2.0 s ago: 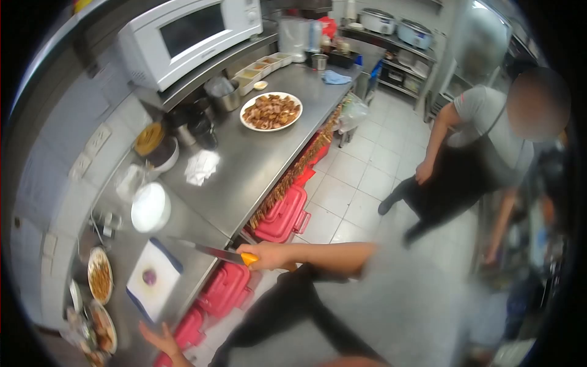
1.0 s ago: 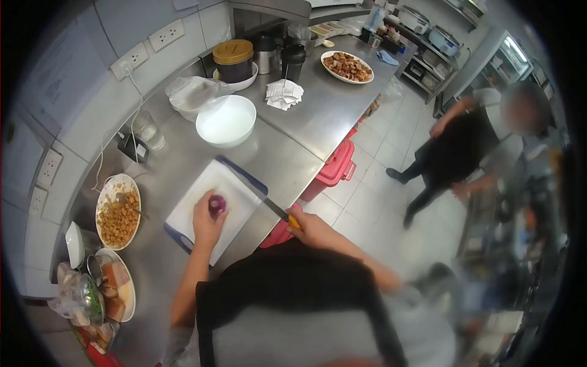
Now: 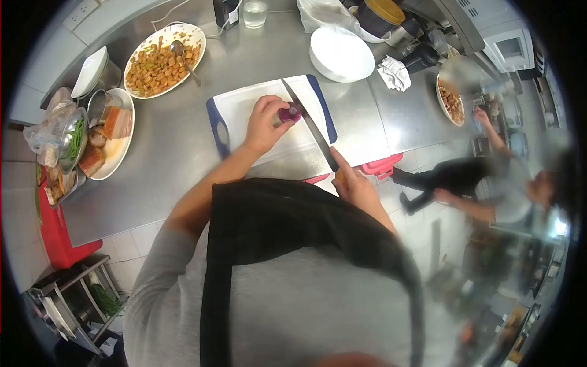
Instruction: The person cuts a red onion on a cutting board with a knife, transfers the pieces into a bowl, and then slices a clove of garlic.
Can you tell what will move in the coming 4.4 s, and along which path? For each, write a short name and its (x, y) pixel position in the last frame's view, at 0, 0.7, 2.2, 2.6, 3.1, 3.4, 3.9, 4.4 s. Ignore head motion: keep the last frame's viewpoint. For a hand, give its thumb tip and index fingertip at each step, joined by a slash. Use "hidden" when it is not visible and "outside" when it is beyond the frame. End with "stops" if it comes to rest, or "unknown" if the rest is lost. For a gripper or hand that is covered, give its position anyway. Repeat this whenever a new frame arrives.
red onion half: (289, 115) (290, 108) (290, 109) (296, 97) hidden hidden hidden (275, 123)
left hand: (288, 122)/(286, 107) (290, 117)/(287, 108) (285, 116)/(284, 103) (286, 95)/(280, 74) (437, 103)/(448, 105) (444, 91)/(451, 91) (448, 112)/(456, 119) (377, 45)/(385, 29)
right hand: (336, 182)/(335, 150) (328, 197)/(330, 162) (316, 166)/(314, 134) (326, 165)/(319, 128) (364, 148)/(349, 136) (381, 133)/(370, 130) (377, 137)/(366, 128) (326, 151)/(316, 142)

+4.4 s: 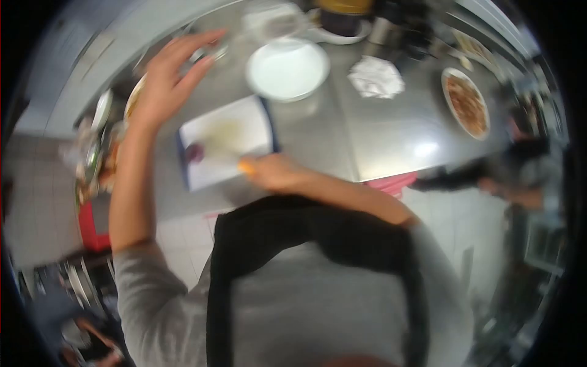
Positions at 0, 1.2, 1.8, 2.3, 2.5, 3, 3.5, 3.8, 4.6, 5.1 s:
knife with yellow handle: (231, 160) (250, 164) (250, 158) (244, 159) (244, 161) (240, 157) (230, 167) (229, 168) (226, 165) (231, 163)
red onion half: (194, 152) hidden (217, 144) (217, 154) (217, 156) (203, 166) (211, 166) stops
left hand: (211, 60)/(221, 33) (244, 142)/(253, 125) (226, 152)/(215, 135) (218, 167)/(217, 144) (221, 172)/(210, 141) (214, 171)/(206, 144) (208, 171)/(214, 160) stops
right hand: (251, 175)/(247, 165) (262, 195)/(270, 185) (262, 192)/(270, 177) (259, 188)/(267, 176) (259, 190)/(267, 180) (255, 184)/(262, 174) (246, 190)/(251, 179) (245, 190)/(251, 179) (242, 187)/(246, 174) (247, 183)/(251, 172)

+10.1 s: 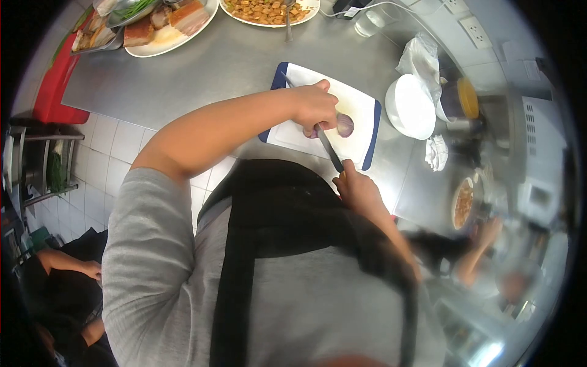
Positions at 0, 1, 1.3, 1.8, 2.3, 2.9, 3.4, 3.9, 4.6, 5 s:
knife with yellow handle: (327, 145) (327, 148) (326, 144) (330, 148) (328, 148) (329, 148) (323, 148) (326, 147) (327, 147) (341, 131)
left hand: (306, 132)/(311, 125) (306, 133)/(314, 126) (306, 133)/(313, 128) (310, 131)/(315, 129) (307, 130)/(312, 127) (306, 131)/(311, 127) (306, 132)/(310, 129) (308, 133)/(313, 130) (308, 133)/(314, 130) (304, 122)/(329, 115)

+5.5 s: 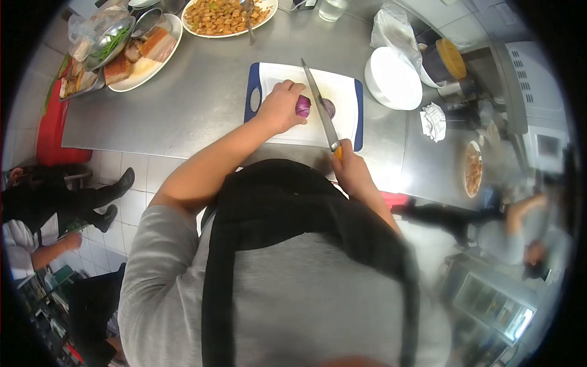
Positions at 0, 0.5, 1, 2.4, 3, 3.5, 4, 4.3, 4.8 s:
knife with yellow handle: (323, 113) (323, 113) (321, 117) (352, 132) (347, 135) (346, 130) (349, 135) stops
red onion half: (301, 106) (302, 107) (301, 106) (306, 105) (331, 110) stops
red onion half: (327, 108) (327, 108) (327, 108) (263, 80) stops
left hand: (302, 118)/(304, 91) (307, 117)/(305, 90) (304, 118)/(305, 92) (301, 115)/(300, 83) (331, 124)/(334, 99) (329, 122)/(332, 97) (332, 117)/(336, 105) stops
right hand: (332, 156)/(341, 148) (331, 159)/(339, 139) (330, 161)/(336, 142) (355, 175)/(363, 155) (348, 171)/(358, 150) (348, 173)/(358, 146) (351, 185)/(363, 157) (357, 192)/(367, 163) (357, 196)/(366, 166)

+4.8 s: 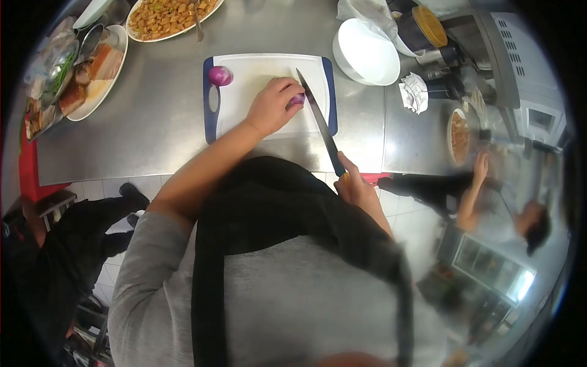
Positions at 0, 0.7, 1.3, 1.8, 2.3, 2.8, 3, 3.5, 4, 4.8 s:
knife with yellow handle: (322, 126) (321, 119) (320, 115) (312, 112) (318, 122) (320, 124) (318, 125) (318, 116) (308, 110) (308, 109)
right hand: (336, 187)/(342, 154) (333, 180)/(340, 150) (332, 171)/(337, 142) (322, 166)/(327, 139) (330, 181)/(336, 152) (332, 178)/(338, 149) (331, 182)/(335, 153) (331, 173)/(337, 144) (319, 161)/(323, 135) (319, 159)/(321, 132)

